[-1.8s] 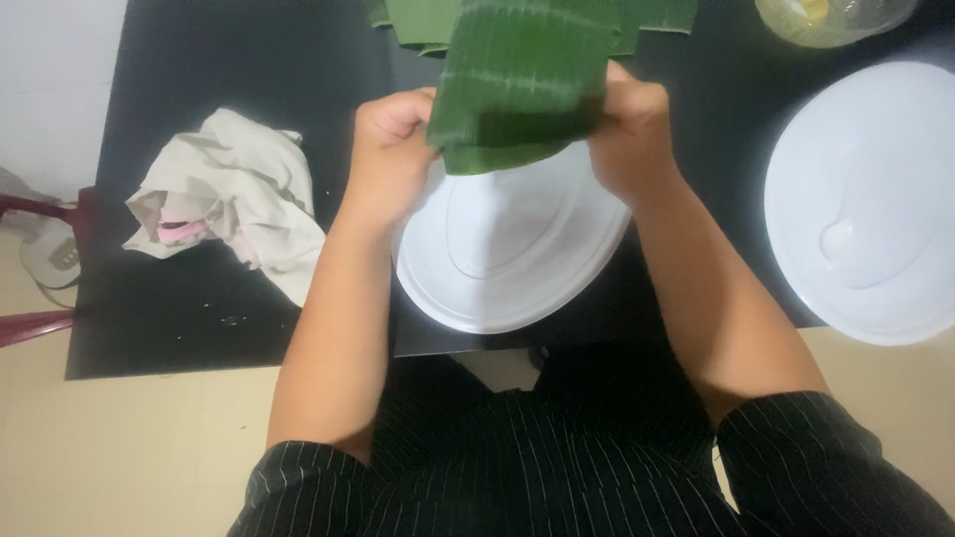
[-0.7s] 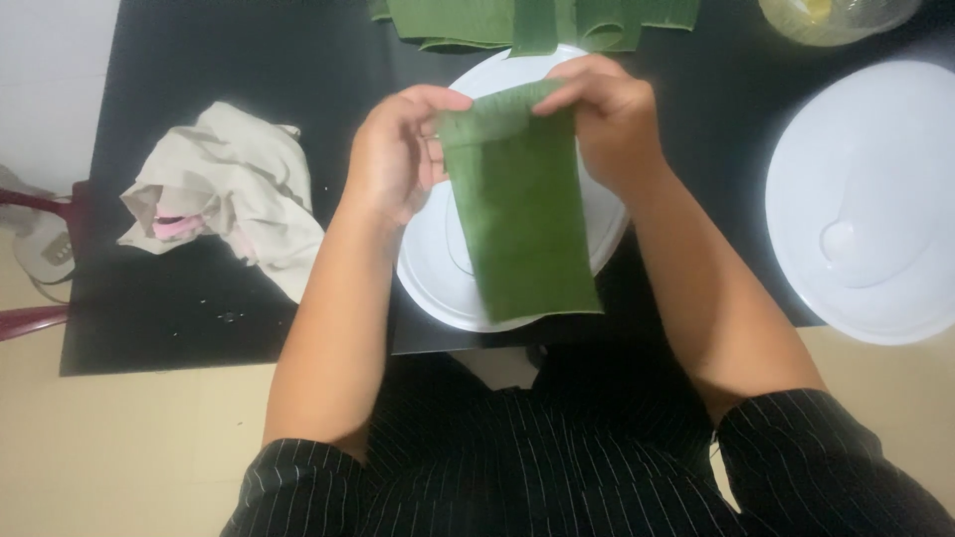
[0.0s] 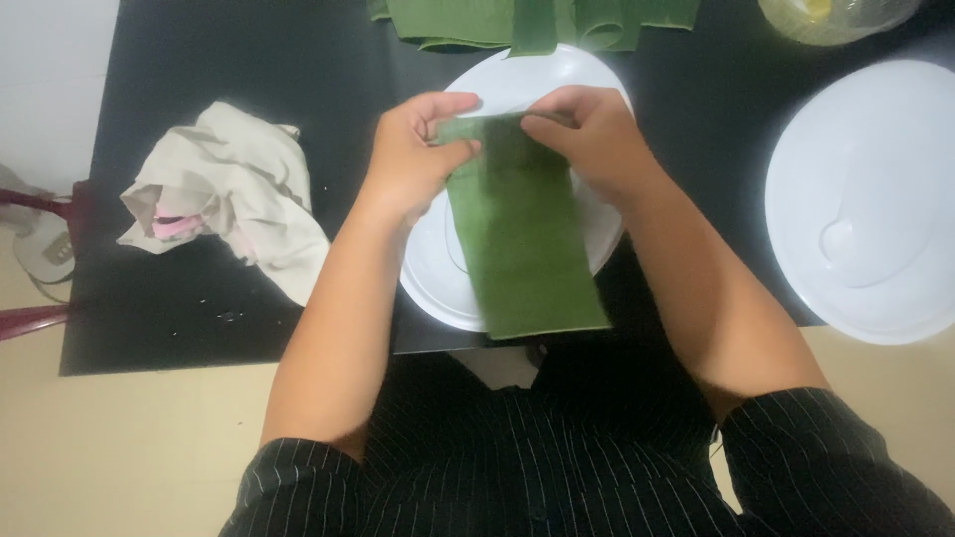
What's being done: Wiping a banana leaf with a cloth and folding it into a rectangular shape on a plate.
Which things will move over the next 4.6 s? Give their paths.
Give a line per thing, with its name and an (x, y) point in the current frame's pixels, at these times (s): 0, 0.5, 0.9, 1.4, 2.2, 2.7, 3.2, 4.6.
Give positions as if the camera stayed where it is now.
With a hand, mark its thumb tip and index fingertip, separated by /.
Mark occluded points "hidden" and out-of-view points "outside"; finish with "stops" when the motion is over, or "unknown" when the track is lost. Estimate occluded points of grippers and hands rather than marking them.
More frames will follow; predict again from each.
long green banana leaf piece: (521, 224) (503, 255) (510, 269) (520, 265) (512, 275) (517, 263) (512, 246) (527, 229)
left hand: (474, 149)/(478, 104) (498, 156)/(502, 129) (504, 156)/(503, 166) (515, 156)/(475, 186) (518, 168)/(513, 169) (491, 151)/(488, 166) (483, 142)/(482, 149) (470, 122)/(452, 148)
right hand: (526, 123)/(528, 121) (522, 149)/(521, 151) (517, 157)/(516, 164) (520, 173)/(518, 164) (519, 162)/(520, 173) (506, 161)/(545, 160) (528, 137)/(550, 135) (536, 118)/(541, 119)

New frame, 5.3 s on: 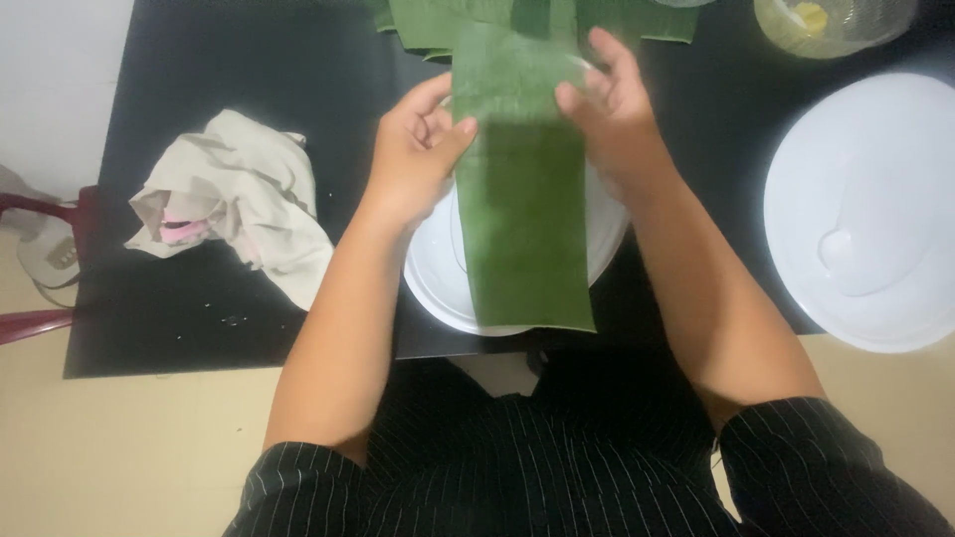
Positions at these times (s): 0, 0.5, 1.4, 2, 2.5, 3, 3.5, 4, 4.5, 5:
long green banana leaf piece: (521, 182) (520, 184) (518, 197) (515, 225) (512, 231) (518, 261) (521, 267) (522, 232) (527, 215) (533, 218)
left hand: (474, 123)/(468, 74) (465, 110)/(464, 106) (482, 129)/(481, 100) (441, 122)/(487, 103) (479, 140)/(478, 106) (500, 155)/(500, 162) (501, 149)/(498, 152) (468, 123)/(466, 133) (437, 156)/(456, 97) (468, 134)/(471, 106)
right hand: (561, 88)/(595, 34) (558, 95)/(588, 121) (546, 117)/(538, 98) (566, 133)/(535, 129) (610, 118)/(534, 67) (523, 156)/(529, 166) (525, 155)/(529, 163) (550, 114)/(548, 124) (559, 104)/(554, 106) (553, 109)/(550, 115)

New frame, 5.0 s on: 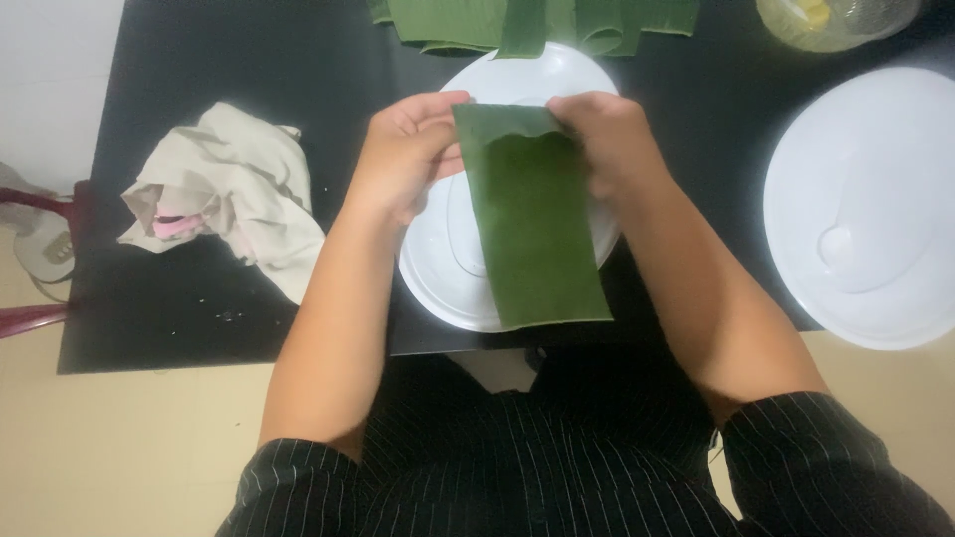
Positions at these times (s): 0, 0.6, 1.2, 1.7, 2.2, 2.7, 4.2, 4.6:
long green banana leaf piece: (531, 213) (529, 213) (471, 154) (465, 229) (463, 234) (453, 234) (454, 228) (453, 237)
left hand: (466, 128)/(469, 100) (449, 129)/(478, 110) (460, 67)/(448, 86) (501, 153)/(498, 165) (506, 158)/(498, 177) (508, 154)/(497, 162) (504, 159)/(503, 156) (507, 183)/(489, 178)
right hand: (552, 103)/(549, 109) (551, 109)/(550, 116) (561, 122)/(556, 91) (524, 155)/(523, 146) (518, 161)/(518, 155) (518, 159)/(516, 158) (513, 167)/(511, 163) (514, 186)/(515, 173)

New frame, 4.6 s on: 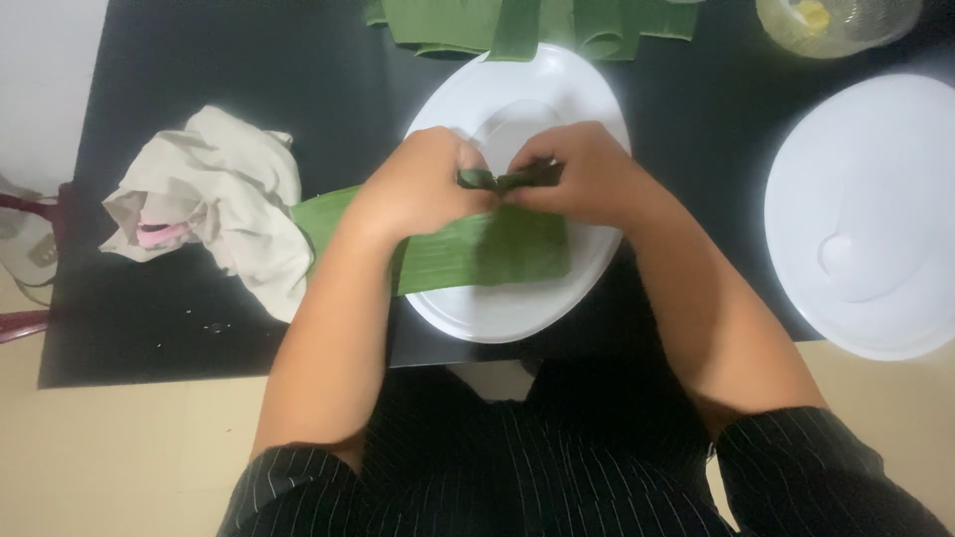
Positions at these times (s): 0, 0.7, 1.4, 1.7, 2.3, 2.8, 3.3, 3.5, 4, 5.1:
long green banana leaf piece: (448, 248) (442, 244) (443, 242) (443, 238) (446, 226) (446, 236) (444, 232) (448, 228) (448, 232) (445, 237)
left hand: (504, 193)/(485, 187) (498, 183)/(482, 185) (501, 183)/(491, 187) (482, 184)/(476, 188) (478, 167)/(488, 166) (496, 186)/(472, 189) (483, 171)/(485, 171) (479, 164)/(479, 169) (489, 161)/(495, 169) (490, 173)/(481, 177)
right hand: (511, 195)/(512, 182) (500, 181)/(505, 176) (504, 189)/(508, 182) (505, 188)/(501, 157) (509, 188)/(504, 161) (518, 187)/(503, 183) (502, 176)/(500, 175) (518, 169)/(510, 167) (509, 169)/(500, 163) (510, 173)/(507, 172)

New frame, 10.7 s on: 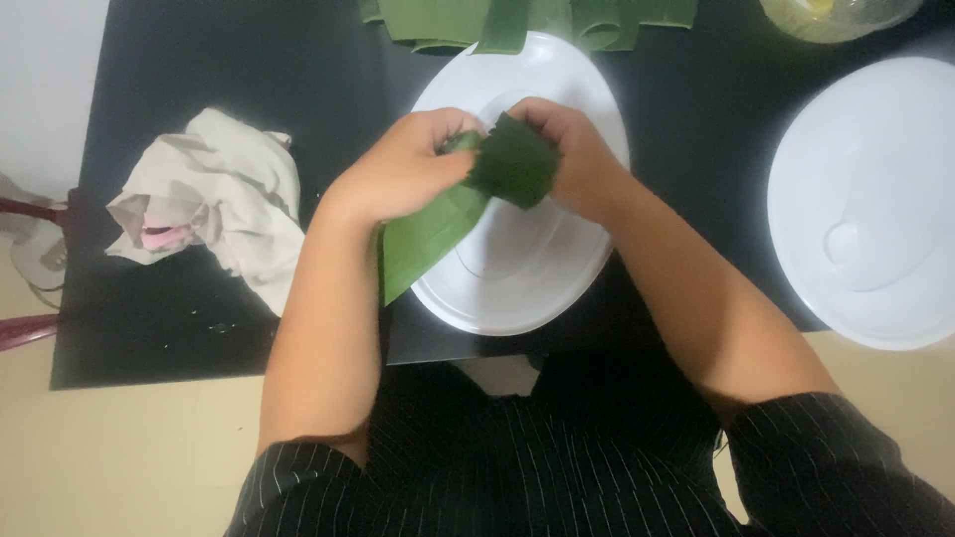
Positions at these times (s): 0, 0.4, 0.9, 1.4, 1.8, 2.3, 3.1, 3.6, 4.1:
long green banana leaf piece: (430, 227) (432, 229) (434, 232) (434, 225) (433, 229) (428, 232) (428, 238) (388, 169) (432, 116)
small torn banana leaf strip: hidden hidden hidden hidden hidden hidden hidden (506, 128) (500, 192)
left hand: (468, 156)/(487, 149) (482, 184)/(475, 182) (500, 199)/(476, 190) (488, 169)/(467, 177) (507, 161)/(503, 171) (513, 165)/(508, 172) (507, 162)/(502, 167) (374, 52)/(378, 46) (324, 44)/(326, 46)
right hand: (499, 138)/(498, 147) (527, 120)/(508, 138) (511, 164)/(504, 141) (500, 172)/(502, 160) (502, 165)/(502, 158) (506, 156)/(506, 160) (499, 152)/(504, 162) (520, 195)/(568, 192) (514, 160)/(514, 134)

